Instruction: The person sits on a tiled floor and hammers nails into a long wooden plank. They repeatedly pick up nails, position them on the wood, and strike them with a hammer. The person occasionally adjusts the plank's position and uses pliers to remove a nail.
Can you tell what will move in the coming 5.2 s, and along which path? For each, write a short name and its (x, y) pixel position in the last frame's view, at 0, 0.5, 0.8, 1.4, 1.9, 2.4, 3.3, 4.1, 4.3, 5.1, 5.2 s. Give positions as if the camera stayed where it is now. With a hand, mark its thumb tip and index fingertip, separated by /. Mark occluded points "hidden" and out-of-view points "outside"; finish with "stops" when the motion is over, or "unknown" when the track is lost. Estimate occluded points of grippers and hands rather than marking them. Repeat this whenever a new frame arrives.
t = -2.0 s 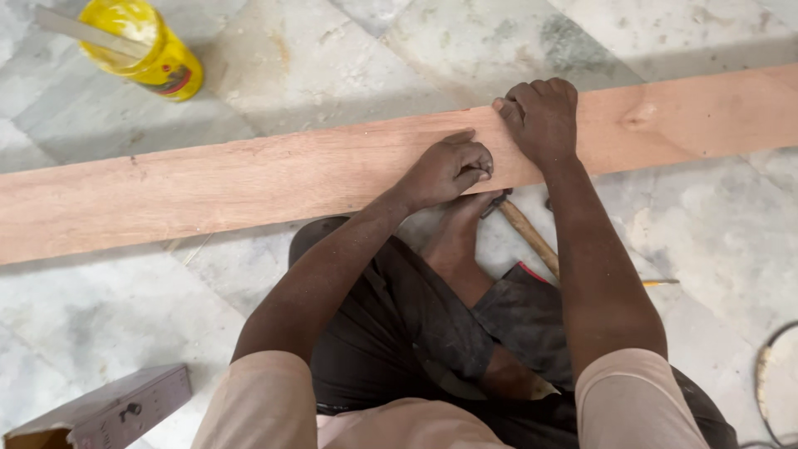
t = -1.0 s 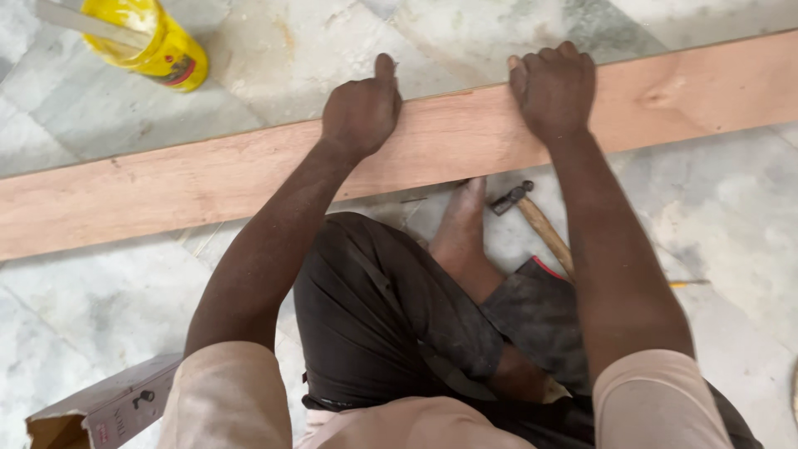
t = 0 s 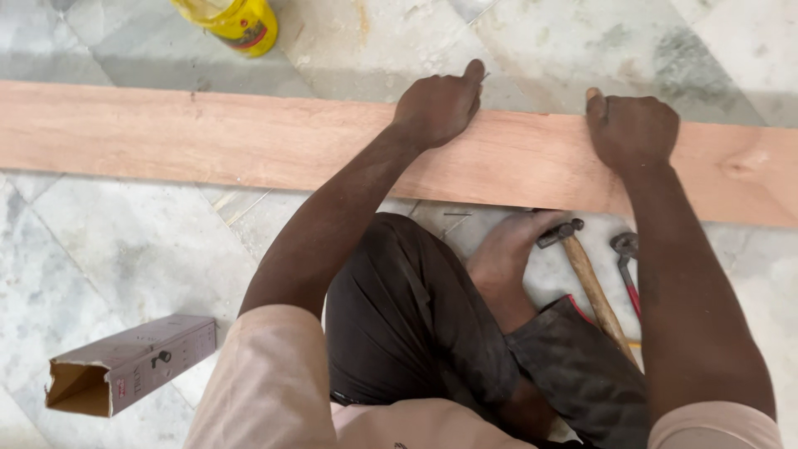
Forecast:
long wooden plank: (449, 155) (487, 155) (494, 152) (496, 165) (501, 163) (493, 165) (483, 160) (481, 161) (486, 162) (476, 156) (474, 157)
wooden-handled ball-peen hammer: (591, 286) (591, 286) (591, 286) (602, 279) (723, 344) (666, 347) (639, 282) (593, 286) (667, 285) (644, 122) (627, 117)
small metal nail: (485, 76) hidden hidden hidden hidden hidden (560, 206) (557, 204) (560, 207) (559, 200) (556, 200)
left hand: (476, 92)/(471, 81) (567, 173)/(576, 161) (573, 190)/(570, 185) (564, 198)/(563, 194) (567, 199)/(566, 198) (563, 198)/(563, 194) (560, 200)/(560, 197) (558, 203)/(557, 200) (555, 204)/(557, 200) (541, 190)/(556, 186) (535, 167)/(546, 151)
right hand: (594, 96)/(610, 126) (611, 105)/(615, 125) (621, 114)/(633, 110) (600, 320)/(620, 312) (718, 376)/(749, 380) (609, 409)/(626, 387) (590, 365)/(636, 347) (568, 353)/(601, 337) (597, 372)/(640, 357) (602, 196)/(644, 162) (594, 199)/(634, 162)

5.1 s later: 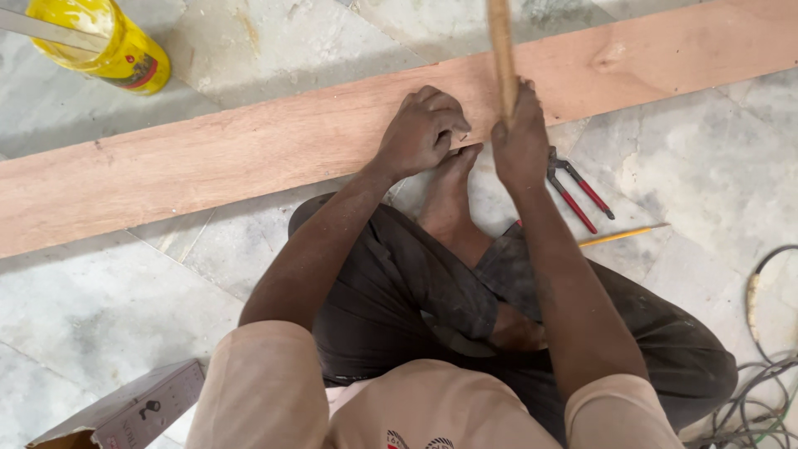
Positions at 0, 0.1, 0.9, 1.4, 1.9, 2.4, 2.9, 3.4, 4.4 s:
wooden-handled ball-peen hammer: (501, 37) (486, 39) (548, 165) (595, 144) (604, 133) (560, 143) (548, 163) (540, 157) (506, 185)
left hand: (447, 135)/(460, 126) (434, 114)/(439, 96) (389, 76)/(375, 91) (388, 72)/(374, 88) (386, 66)/(373, 83) stops
right hand: (504, 123)/(528, 81) (499, 129)/(519, 83) (545, 254)/(568, 233) (575, 267)/(608, 239) (589, 254)/(626, 231) (554, 253)/(579, 232) (555, 250)/(579, 233) (553, 242)/(571, 234) (516, 257)/(535, 235)

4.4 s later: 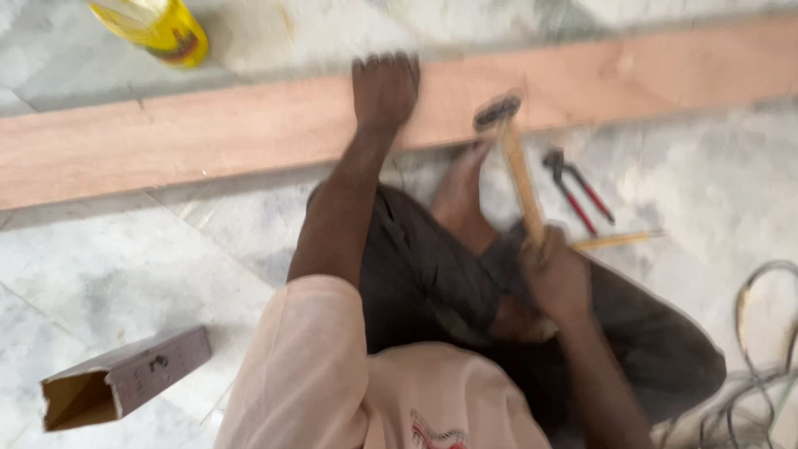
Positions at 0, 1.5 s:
wooden-handled ball-peen hammer: (521, 181) (562, 222)
right hand: (525, 249)/(545, 230) (565, 254)/(575, 262)

